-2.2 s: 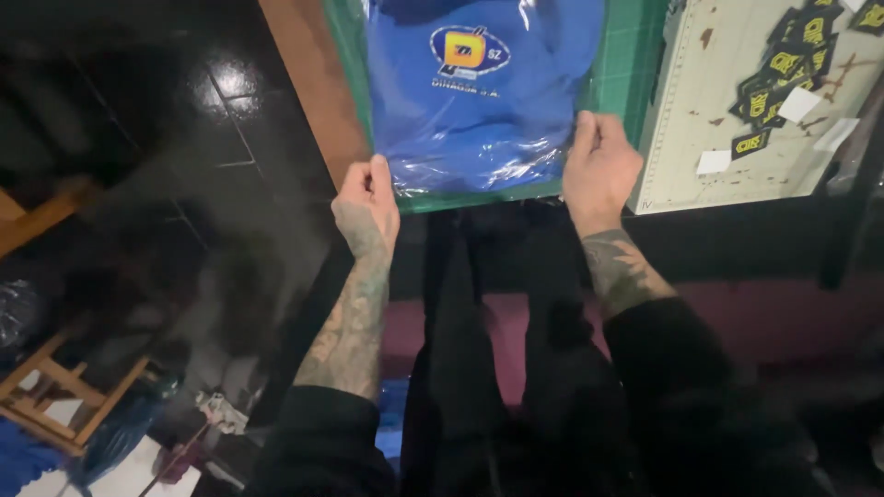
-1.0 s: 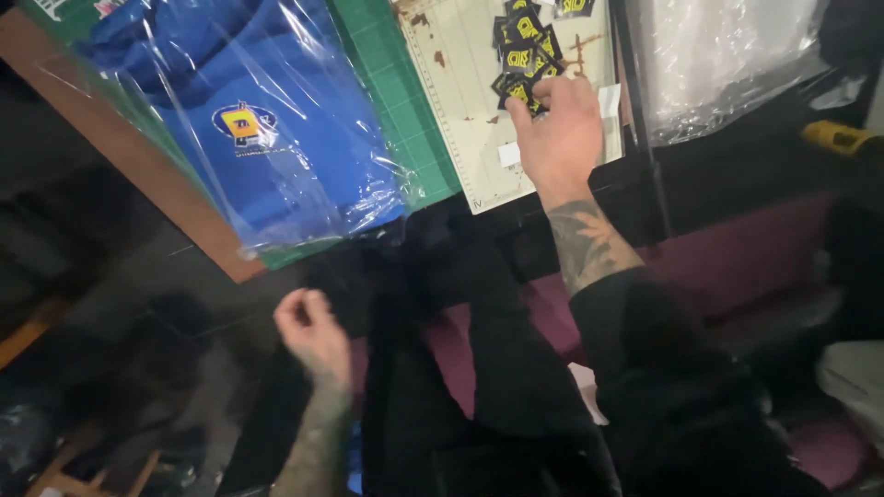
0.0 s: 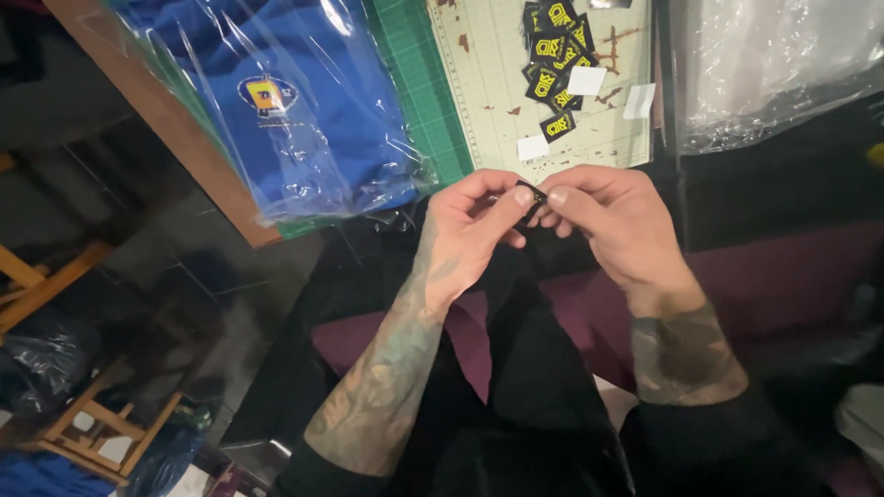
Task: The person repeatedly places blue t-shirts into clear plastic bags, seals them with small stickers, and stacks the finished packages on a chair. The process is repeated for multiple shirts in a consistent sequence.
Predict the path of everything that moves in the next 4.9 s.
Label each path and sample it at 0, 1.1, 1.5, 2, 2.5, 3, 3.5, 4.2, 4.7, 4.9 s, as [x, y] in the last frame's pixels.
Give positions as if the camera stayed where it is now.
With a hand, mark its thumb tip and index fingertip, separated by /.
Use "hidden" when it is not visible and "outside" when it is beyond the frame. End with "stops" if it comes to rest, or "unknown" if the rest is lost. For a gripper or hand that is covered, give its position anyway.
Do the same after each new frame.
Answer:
blue shirt in clear plastic bag: [283, 86] [283, 86] [283, 86] [283, 86] [283, 86] [283, 86] [283, 86] [283, 86] [319, 140] [270, 155]
small black and yellow sticker: [532, 196] [469, 210] [464, 211] [469, 219] [468, 216] [454, 208] [399, 228] [399, 199] [411, 174] [409, 201]
white sticker backing paper: hidden hidden hidden hidden hidden [505, 209] [537, 172] stops
left hand: [525, 196]/[528, 190] [468, 218]/[473, 212] [464, 216]/[469, 210] [468, 227]/[471, 222] [466, 227]/[470, 222] [453, 235]/[449, 221] [380, 245]/[388, 239] [323, 279]/[290, 262] [274, 238]/[267, 235] [221, 281]/[210, 277]
right hand: [548, 196]/[540, 192] [476, 220]/[475, 217] [477, 220]/[472, 214] [492, 221]/[489, 228] [496, 224]/[488, 233] [485, 219]/[480, 226] [560, 185]/[581, 136] [384, 252]/[390, 202] [420, 208]/[408, 173] [423, 233]/[414, 199]

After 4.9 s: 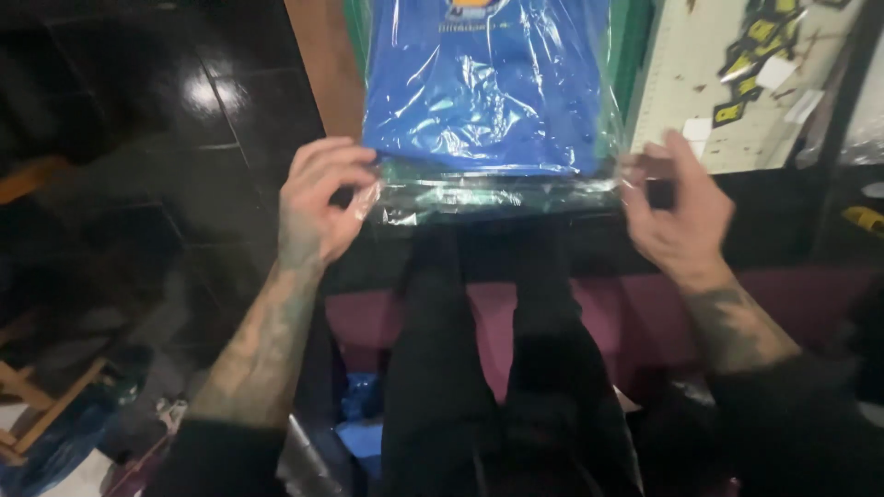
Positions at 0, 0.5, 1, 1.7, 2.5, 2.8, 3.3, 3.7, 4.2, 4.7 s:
blue shirt in clear plastic bag: [490, 55] outside outside outside [550, 434] [576, 203] outside [478, 34] [482, 50] [483, 60]
small black and yellow sticker: [659, 132] outside outside outside outside outside [652, 57] [610, 54] [623, 59] [618, 87]
right hand: [632, 178]/[670, 132] outside outside unknown

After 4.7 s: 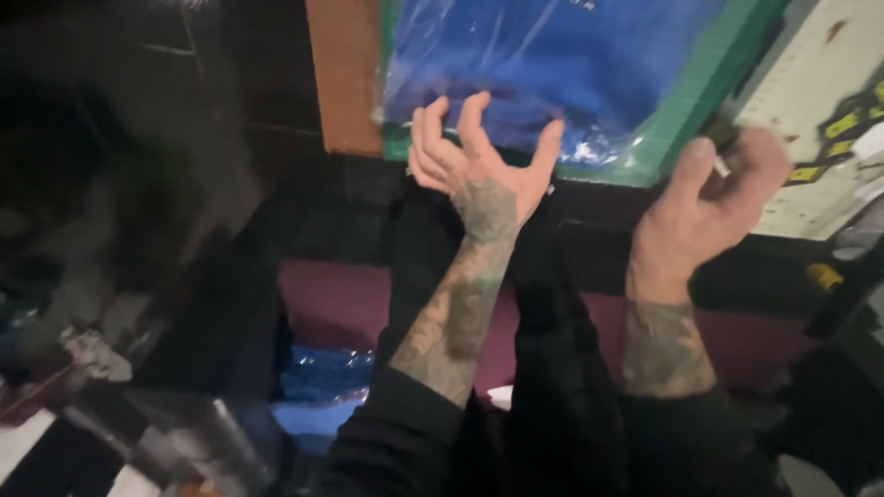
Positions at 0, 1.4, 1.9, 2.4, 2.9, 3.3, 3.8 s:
blue shirt in clear plastic bag: [546, 48] [542, 60] [552, 46] outside outside outside outside
small black and yellow sticker: [720, 138] [530, 116] [529, 105] [544, 83] stops
left hand: [557, 122]/[485, 97] [546, 129]/[481, 100] [550, 125]/[480, 97] [556, 119]/[475, 80] [634, 100]/outside [624, 87]/outside [624, 59]/outside
right hand: [700, 148]/[740, 129] [543, 116]/[547, 109] [543, 100]/[553, 95] [667, 4]/outside outside outside outside

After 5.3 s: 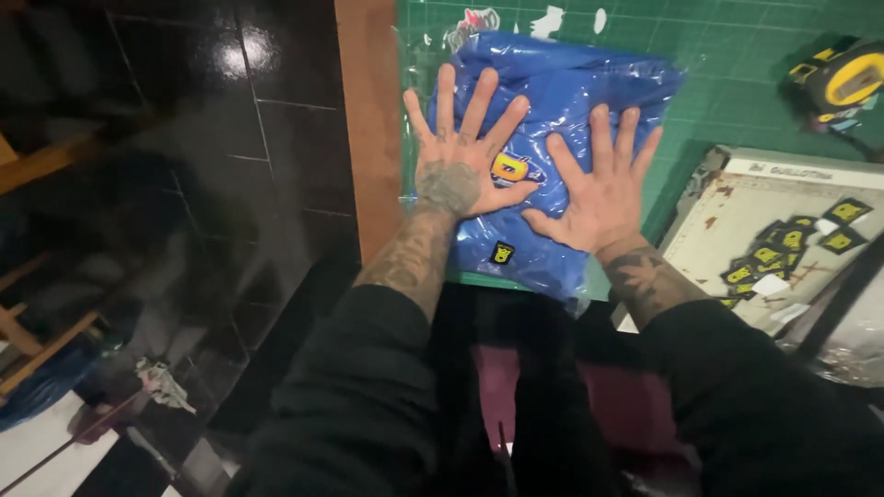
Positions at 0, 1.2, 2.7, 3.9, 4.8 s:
blue shirt in clear plastic bag: [536, 159] outside hidden hidden hidden
blue shirt in clear plastic bag: [358, 450] [358, 450] [358, 450] [354, 458] [430, 464]
small black and yellow sticker: [503, 254] [134, 219] hidden hidden hidden
left hand: [534, 186]/[525, 101] [96, 260]/[108, 253] [491, 323]/[489, 310] [440, 418]/[451, 398] [455, 472]/[466, 452]
right hand: [520, 206]/[548, 131] [54, 111]/[142, 43] [498, 487]/[494, 473] [330, 476]/[316, 484] [410, 471]/[407, 437]

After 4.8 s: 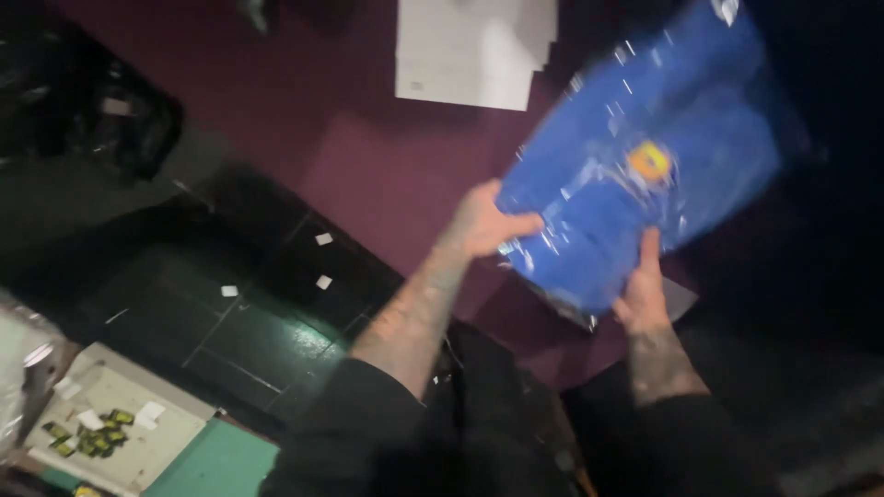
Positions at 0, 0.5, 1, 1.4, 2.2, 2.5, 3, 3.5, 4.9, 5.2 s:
blue shirt in clear plastic bag: [642, 173] [495, 77] [356, 364] outside outside stops
left hand: [546, 228]/[521, 208] [422, 181]/[395, 168] [321, 463]/[335, 429] outside [361, 473]/[364, 472] [324, 427]/[324, 419] [366, 454]/[370, 446] [315, 483]/[320, 470] outside outside
right hand: [655, 226]/[624, 226] [580, 177]/[593, 179] [513, 397]/[506, 392] outside [120, 463]/[117, 454] [102, 456]/[86, 462] [119, 418]/[102, 428] [82, 494]/outside outside outside

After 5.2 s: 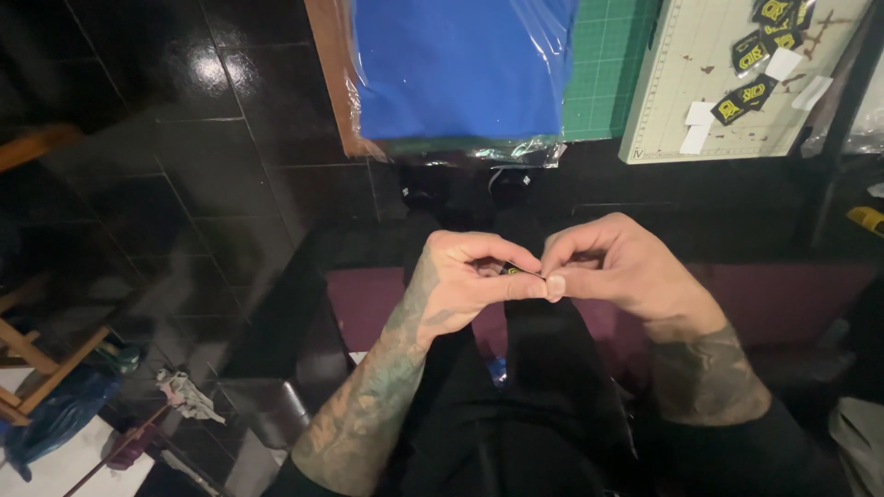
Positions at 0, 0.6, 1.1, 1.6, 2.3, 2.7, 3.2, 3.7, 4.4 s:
blue shirt in clear plastic bag: [459, 44] [459, 44] [459, 44] [459, 44] [459, 44] [459, 44] [459, 44] [459, 44] [451, 70]
small black and yellow sticker: [514, 269] [517, 265] [531, 272] [526, 270] [582, 241] [556, 207] [525, 222] [536, 156] [556, 138]
white sticker backing paper: hidden hidden hidden hidden [584, 238] [646, 174] hidden hidden hidden
left hand: [543, 291]/[534, 265] [537, 281]/[532, 256] [547, 288]/[546, 267] [540, 289]/[537, 265] [577, 274]/[573, 261] [532, 231]/[536, 228] [515, 234]/[506, 241] [392, 164]/[395, 141] [358, 161]/[349, 138]
right hand: [546, 284]/[548, 286] [556, 274]/[554, 282] [570, 277]/[568, 288] [571, 278]/[566, 288] [581, 262]/[585, 276] [678, 184]/[677, 181] [546, 227]/[532, 211] [546, 168]/[541, 151] [566, 172]/[564, 134]

